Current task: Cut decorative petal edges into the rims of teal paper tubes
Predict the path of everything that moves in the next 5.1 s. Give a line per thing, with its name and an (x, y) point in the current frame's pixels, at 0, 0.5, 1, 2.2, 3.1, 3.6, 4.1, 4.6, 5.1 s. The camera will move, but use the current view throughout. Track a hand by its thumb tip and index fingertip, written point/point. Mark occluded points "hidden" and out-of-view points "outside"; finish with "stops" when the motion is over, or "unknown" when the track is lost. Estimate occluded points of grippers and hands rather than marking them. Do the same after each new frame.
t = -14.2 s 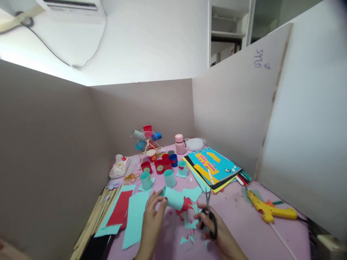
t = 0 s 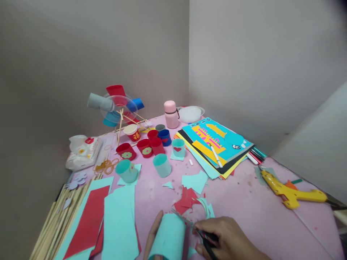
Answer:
black-handled scissors: (198, 233) (201, 231) (203, 219) outside (223, 203) (215, 204) (214, 204) (212, 204) (204, 222)
teal paper tube with green flower: hidden hidden (169, 234) (182, 230) (171, 210) (197, 231) (204, 238) (196, 238) (182, 239)
right hand: (204, 252)/(211, 246) (203, 253)/(194, 243) (202, 237)/(190, 225) outside (225, 205)/(206, 195) (212, 209)/(199, 196) unknown

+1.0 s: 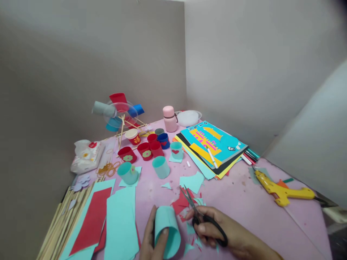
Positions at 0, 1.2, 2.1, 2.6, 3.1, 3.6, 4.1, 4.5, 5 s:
black-handled scissors: (198, 215) (223, 258) (216, 200) (209, 201) (208, 202) (206, 202) (200, 220) (202, 221) (202, 222)
teal paper tube with green flower: (167, 231) (176, 222) (169, 208) (191, 226) (198, 232) (191, 232) (180, 236) stops
left hand: (162, 220)/(155, 207) (182, 224)/(182, 234) (163, 197)/(159, 205) (177, 227)/(184, 213) (191, 225)/(179, 199) (194, 231)/(170, 200) (182, 238)/(162, 203) (182, 245)/(167, 205) (183, 246)/(168, 205)
right hand: (196, 231)/(186, 221) outside (217, 201)/(201, 193) (204, 205)/(194, 194) unknown

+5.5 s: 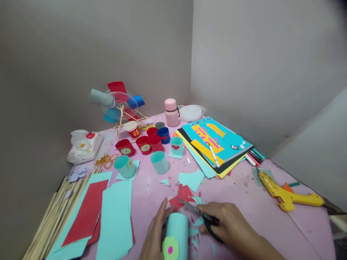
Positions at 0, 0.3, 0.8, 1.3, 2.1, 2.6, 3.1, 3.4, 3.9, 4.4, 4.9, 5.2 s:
black-handled scissors: (202, 214) (198, 222) (198, 221) (199, 222) (199, 222) (199, 222) (202, 216) (197, 221) (199, 221) (201, 224) (202, 230) (208, 217)
teal paper tube with green flower: (177, 237) (177, 237) (177, 237) (176, 238) (174, 235) (174, 234) (172, 231) (172, 230) (172, 231) (170, 232) (170, 235) (176, 257)
left hand: (176, 246)/(163, 203) (177, 243)/(165, 202) (174, 240)/(165, 202) (175, 243)/(164, 202) (177, 238)/(157, 199) (176, 237)/(160, 199) (165, 222)/(156, 195) (163, 227)/(154, 198) (169, 229)/(158, 199) (170, 220)/(159, 198) (166, 223)/(164, 199) (172, 243)/(167, 212)
right hand: (199, 232)/(195, 221) (201, 239)/(193, 225) (202, 238)/(199, 228) (206, 236)/(199, 227) (201, 242)/(196, 225) (200, 241)/(197, 228) (196, 231)/(191, 214) (195, 243)/(189, 222) (195, 236)/(193, 223) (196, 249)/(196, 235) (213, 238)/(190, 233) (199, 246)/(197, 214)

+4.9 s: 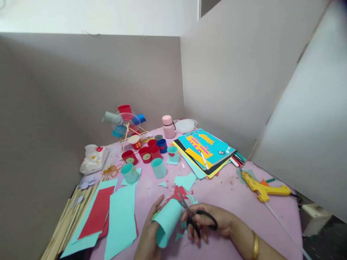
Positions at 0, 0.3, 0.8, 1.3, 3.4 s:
black-handled scissors: (192, 215) (195, 202) (199, 209) (184, 204) (197, 228)
teal paper tube with green flower: (168, 222) (172, 236) (188, 256) (171, 244) hidden
left hand: (164, 209)/(163, 196) (168, 222)/(166, 205) (168, 240)/(180, 217) unknown
right hand: (198, 216)/(184, 222) (187, 219)/(187, 202) (199, 229)/(191, 216) (182, 218)/(178, 206) (199, 252)/(198, 235)

